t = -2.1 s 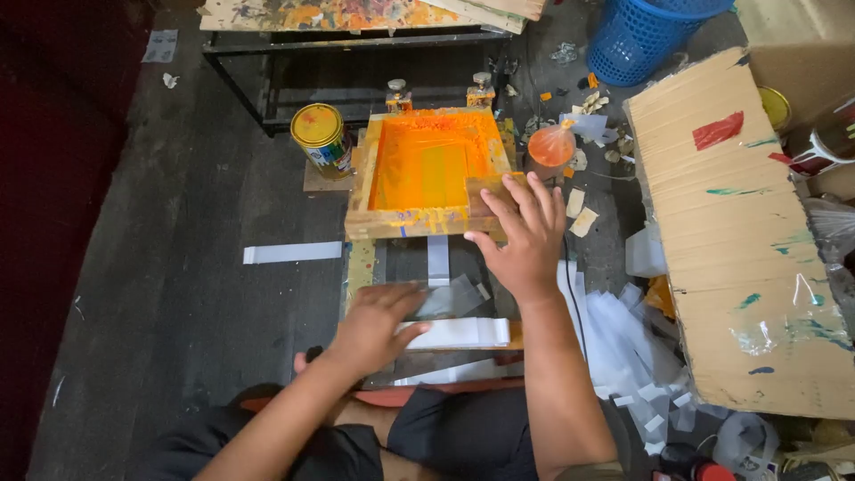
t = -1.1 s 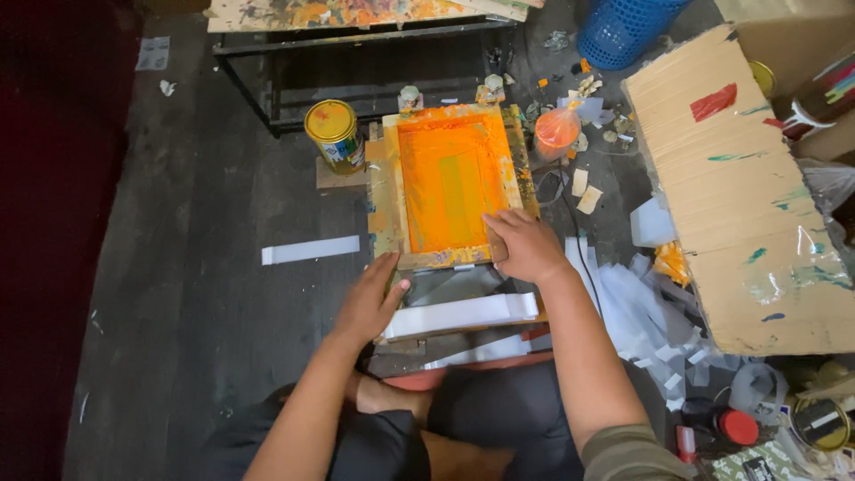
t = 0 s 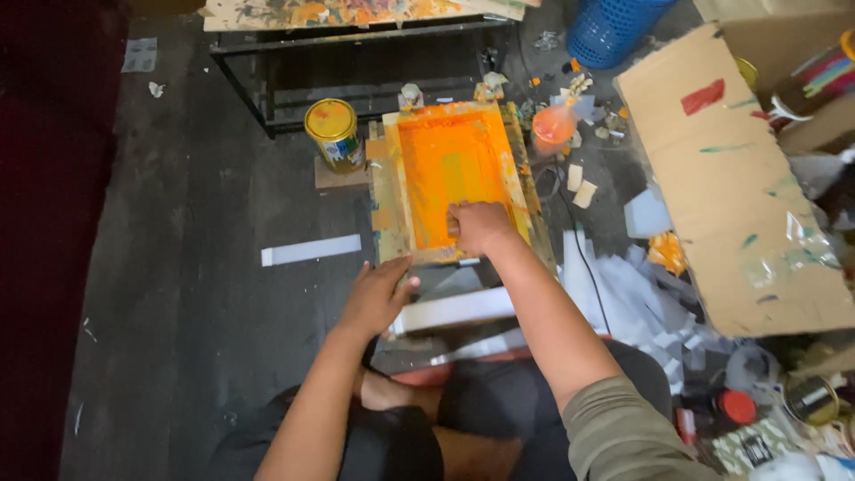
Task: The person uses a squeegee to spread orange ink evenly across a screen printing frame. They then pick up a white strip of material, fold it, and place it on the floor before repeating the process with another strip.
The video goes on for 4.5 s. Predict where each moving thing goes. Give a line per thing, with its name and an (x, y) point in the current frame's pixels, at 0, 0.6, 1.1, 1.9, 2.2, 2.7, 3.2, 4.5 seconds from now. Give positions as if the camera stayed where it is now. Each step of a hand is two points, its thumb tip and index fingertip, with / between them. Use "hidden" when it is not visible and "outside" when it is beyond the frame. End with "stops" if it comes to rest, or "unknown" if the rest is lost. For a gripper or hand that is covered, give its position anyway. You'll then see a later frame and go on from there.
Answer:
small wooden squeegee: (468, 223) (472, 194) (461, 185) (472, 202) (461, 172) (464, 214) (468, 213) (469, 236)
left hand: (416, 278)/(411, 256) (419, 269)/(414, 247) (414, 258)/(409, 239) (417, 271)/(412, 249) (413, 253)/(411, 237) (412, 271)/(409, 250) (416, 275)/(411, 252) (421, 282)/(410, 260)
right hand: (464, 239)/(450, 209) (462, 196)/(461, 195) (458, 198)/(447, 184) (467, 216)/(461, 211) (453, 180)/(449, 175) (455, 237)/(449, 206) (462, 226)/(453, 221) (463, 250)/(454, 246)

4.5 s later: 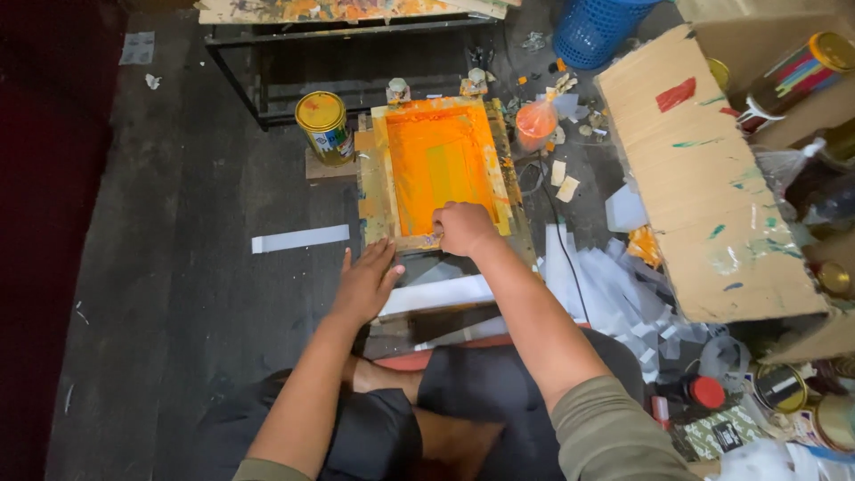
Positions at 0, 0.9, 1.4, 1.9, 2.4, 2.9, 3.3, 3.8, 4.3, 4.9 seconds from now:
small wooden squeegee: (453, 223) (449, 208) (455, 217) (447, 167) (453, 224) (452, 186) (449, 171) (454, 228) (450, 181) (446, 205)
left hand: (404, 265)/(394, 244) (401, 252)/(393, 229) (404, 263)/(394, 243) (399, 238)/(394, 216) (403, 263)/(395, 241) (401, 251)/(396, 233) (397, 237)/(395, 217) (404, 269)/(397, 249) (404, 242)/(398, 222) (403, 249)/(398, 228)
right hand: (447, 237)/(439, 233) (441, 223)/(436, 208) (445, 234)/(440, 224) (440, 170)/(435, 169) (444, 239)/(441, 232) (444, 199)/(440, 191) (438, 172)/(436, 170) (448, 241)/(440, 232) (443, 190)/(440, 188) (435, 218)/(431, 202)

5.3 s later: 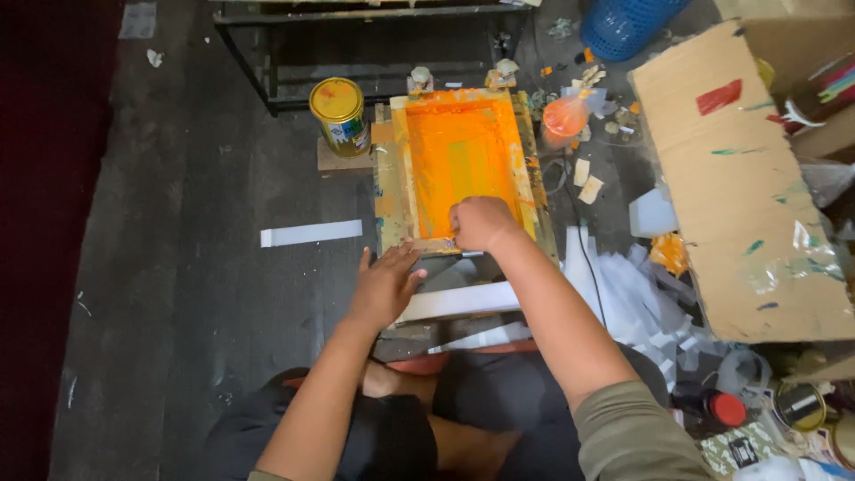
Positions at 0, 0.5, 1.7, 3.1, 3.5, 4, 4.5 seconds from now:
small wooden squeegee: (472, 220) (468, 162) (477, 168) (467, 168) (470, 205) (477, 223) (467, 183)
left hand: (425, 272)/(420, 251) (424, 244)/(423, 226) (425, 247)/(421, 229) (418, 242)/(418, 221) (423, 252)/(417, 228) (426, 267)/(417, 246) (424, 240)/(418, 220)
right hand: (461, 236)/(458, 231) (460, 171)/(456, 171) (474, 177)/(467, 177) (459, 173)/(450, 165) (464, 224)/(452, 197) (464, 237)/(464, 227) (461, 190)/(451, 177)

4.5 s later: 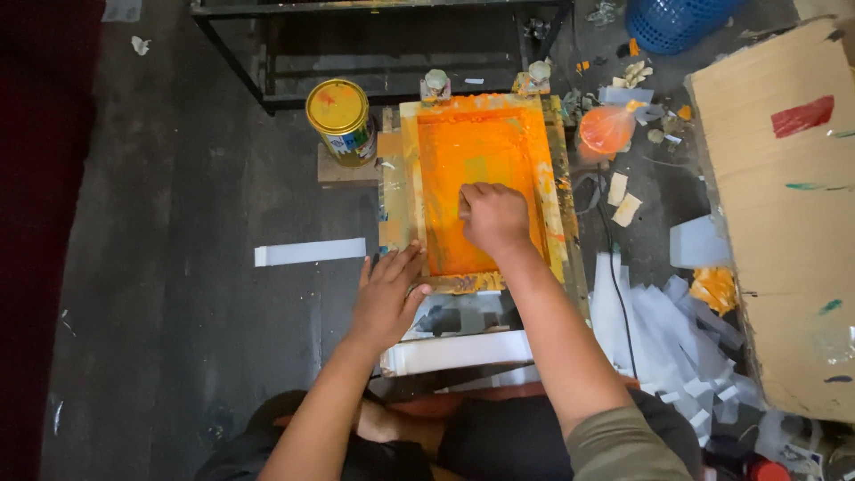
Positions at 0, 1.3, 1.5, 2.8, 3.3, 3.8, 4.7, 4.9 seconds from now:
small wooden squeegee: (484, 207) (483, 191) (485, 217) (489, 217) (489, 261) (490, 194) (493, 255) (494, 208)
left hand: (430, 282)/(425, 254) (431, 277)/(426, 250) (429, 283)/(421, 252) (423, 285)/(421, 255) (423, 314)/(424, 289) (424, 280)/(426, 254) (426, 307)/(423, 279) (424, 294)/(424, 269)
right hand: (476, 215)/(465, 199) (477, 203)/(464, 185) (480, 231)/(462, 202) (486, 235)/(467, 203) (486, 276)/(465, 261) (485, 207)/(474, 196) (485, 271)/(474, 258) (494, 222)/(482, 218)

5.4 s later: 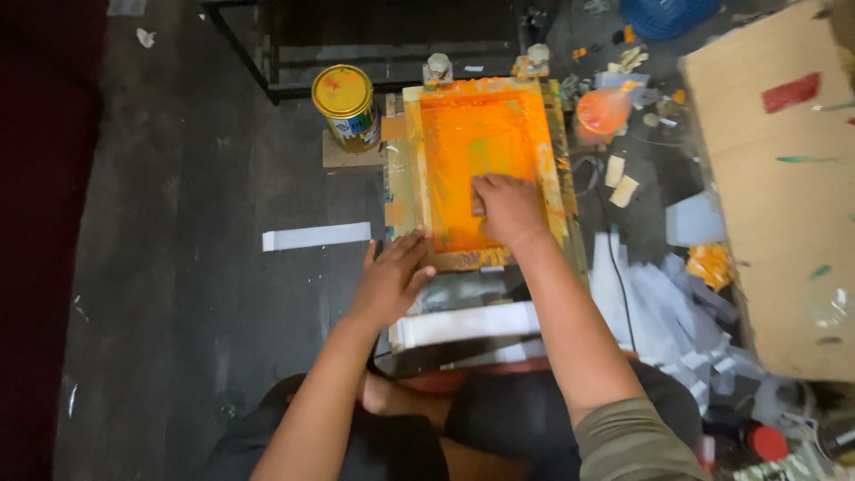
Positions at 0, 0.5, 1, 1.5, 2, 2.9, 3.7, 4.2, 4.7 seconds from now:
small wooden squeegee: (494, 200) (501, 243) (495, 182) (499, 249) (498, 215) (504, 249) (495, 177) (503, 240) (501, 192)
left hand: (434, 269)/(429, 243) (434, 295)/(428, 267) (434, 259)/(434, 233) (433, 283)/(429, 254) (439, 282)/(433, 254) (437, 290)/(433, 265) (439, 257)/(435, 230) (437, 291)/(433, 263) (433, 271)/(431, 250)
right hand: (489, 218)/(474, 184) (494, 260)/(481, 243) (486, 190)/(475, 178) (497, 261)/(476, 235) (500, 223)/(477, 208) (503, 260)/(476, 230) (484, 180)/(473, 168) (502, 256)/(480, 236) (499, 205)/(482, 191)

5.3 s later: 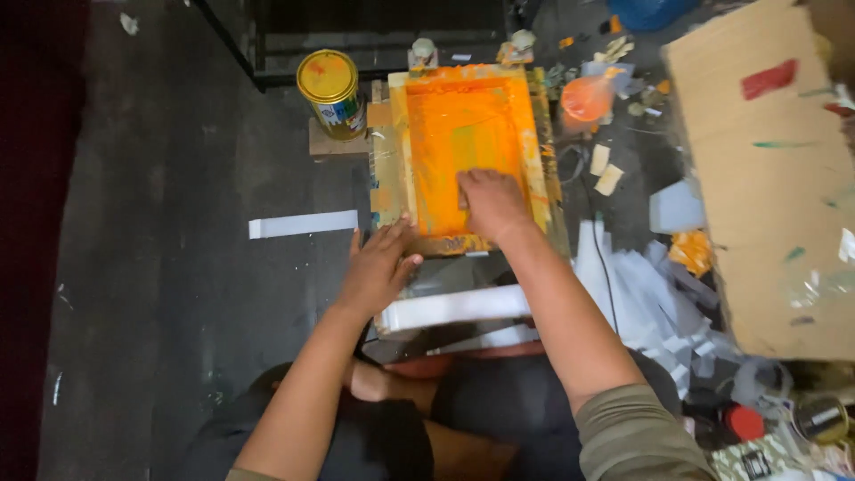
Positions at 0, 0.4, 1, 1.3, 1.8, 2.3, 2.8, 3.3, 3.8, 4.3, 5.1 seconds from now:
wooden screen printing frame with orange ink: (466, 159) (466, 159) (466, 159) (466, 159) (466, 159) (466, 159) (472, 162) (482, 138) (489, 137) (490, 156) (493, 173)
small wooden squeegee: (481, 195) (486, 236) (470, 158) (477, 194) (549, 246) (543, 230) (543, 220) (577, 174) (580, 172) (574, 204) (556, 230)
white fabric strip: hidden hidden hidden hidden (483, 255) (483, 255) (483, 255) (483, 255) (473, 234) (456, 281) (486, 282)
left hand: (421, 255)/(417, 232) (419, 277)/(415, 252) (423, 246)/(419, 223) (425, 258)/(418, 234) (426, 291)/(416, 261) (422, 276)/(420, 257) (413, 275)/(413, 273) (467, 286)/(474, 255) (465, 268)/(472, 246) (403, 324)/(410, 318) (404, 287)/(399, 276)
right hand: (475, 214)/(461, 182) (480, 245)/(473, 243) (468, 176)/(455, 156) (476, 212)/(458, 181) (543, 246)/(521, 222) (514, 262)/(506, 213) (512, 251)/(502, 215) (527, 211)/(545, 185) (526, 212)/(549, 182) (525, 233)/(538, 198) (441, 343)/(451, 255)

